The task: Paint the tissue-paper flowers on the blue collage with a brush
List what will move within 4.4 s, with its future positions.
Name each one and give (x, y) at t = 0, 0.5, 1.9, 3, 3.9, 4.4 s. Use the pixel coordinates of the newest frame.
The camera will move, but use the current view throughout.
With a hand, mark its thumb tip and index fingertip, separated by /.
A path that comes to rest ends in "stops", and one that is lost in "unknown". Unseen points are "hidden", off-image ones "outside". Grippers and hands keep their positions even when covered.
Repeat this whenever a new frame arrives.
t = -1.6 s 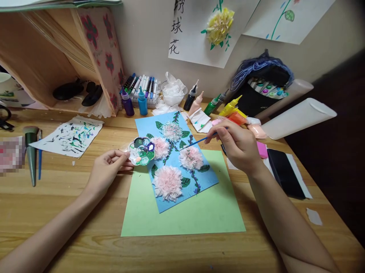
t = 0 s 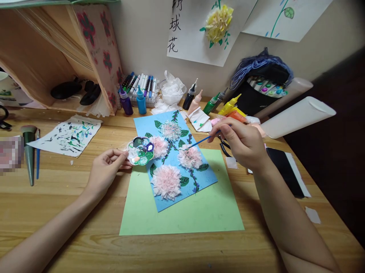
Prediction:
flower-shaped paint palette: (140, 151) (140, 151) (141, 152) (144, 154) (162, 150) (162, 149)
thin blue paintbrush: (203, 140) (201, 139) (200, 139) (181, 153) (203, 142) (201, 143)
left hand: (131, 153)/(127, 157) (132, 153)/(127, 157) (132, 152)/(128, 157) (134, 155)/(129, 160) (153, 149)/(149, 154) (151, 150)/(147, 154)
right hand: (221, 128)/(211, 136) (219, 127)/(209, 136) (221, 127)/(208, 133) (206, 148)/(190, 151) (221, 127)/(210, 138) (218, 129)/(207, 140)

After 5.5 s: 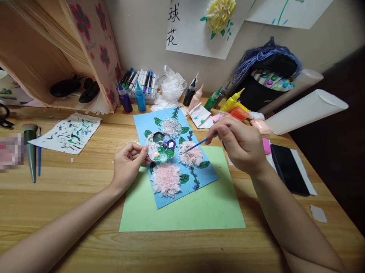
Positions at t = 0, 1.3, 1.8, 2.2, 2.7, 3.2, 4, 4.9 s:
thin blue paintbrush: (202, 142) hidden (203, 156) (218, 149) (204, 147) (210, 145) (224, 140) (224, 145)

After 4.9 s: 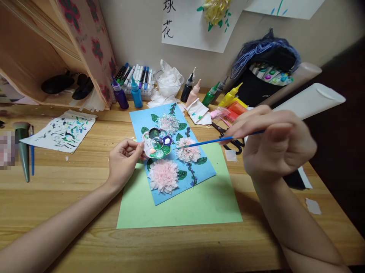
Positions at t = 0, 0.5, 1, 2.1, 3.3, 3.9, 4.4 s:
thin blue paintbrush: (220, 140) (202, 142) (203, 139) (213, 138) (201, 147) (200, 149) (199, 150)
right hand: (273, 126)/(234, 139) (223, 122)/(209, 135) (227, 118)/(212, 132) (259, 119)/(229, 131) (223, 132)/(208, 145) (220, 136)/(207, 148) (215, 140)/(206, 151)

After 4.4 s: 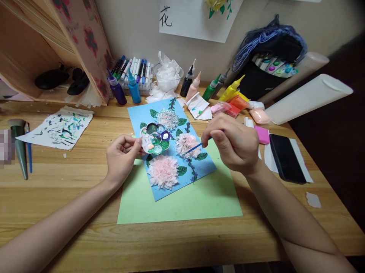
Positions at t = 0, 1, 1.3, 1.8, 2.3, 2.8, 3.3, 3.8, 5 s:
thin blue paintbrush: (199, 145) (199, 146) (200, 146) (207, 144) (203, 144) (202, 143) (197, 144) (210, 146) (206, 140)
right hand: (216, 134)/(206, 146) (212, 136)/(205, 148) (214, 136)/(206, 148) (222, 133)/(210, 146) (217, 134)/(206, 145) (223, 135)/(208, 143) (231, 145)/(206, 146) (241, 135)/(219, 147) (223, 129)/(212, 141)

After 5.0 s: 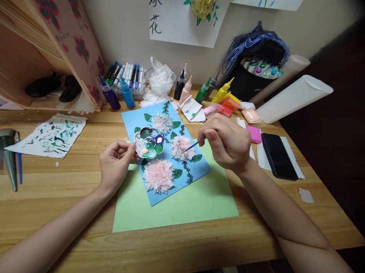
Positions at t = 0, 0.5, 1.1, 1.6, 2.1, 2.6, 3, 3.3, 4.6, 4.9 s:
thin blue paintbrush: (196, 143) (188, 149) (197, 142) (190, 143) (189, 140) (193, 137) (192, 140) (201, 139) (191, 141) (189, 140)
right hand: (210, 133)/(202, 144) (222, 149)/(199, 151) (222, 131)/(206, 142) (210, 128)/(199, 139) (207, 126)/(198, 138) (211, 122)/(199, 134) (230, 131)/(205, 139) (247, 129)/(214, 138) (211, 126)/(198, 138) (207, 124)/(197, 136)

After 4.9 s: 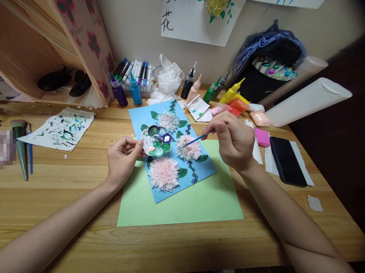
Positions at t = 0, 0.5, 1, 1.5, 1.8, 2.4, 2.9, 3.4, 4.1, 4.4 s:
thin blue paintbrush: (198, 139) (204, 135) (219, 134) (221, 136) (203, 141) (210, 134) (206, 139) (221, 141) (232, 126) (215, 128)
right hand: (219, 124)/(207, 135) (223, 120)/(209, 132) (277, 119)/(236, 129) (280, 126)/(237, 135) (224, 132)/(209, 140) (232, 118)/(216, 131) (221, 130)/(211, 138) (270, 141)/(230, 145) (286, 103)/(246, 120) (241, 107)/(224, 123)

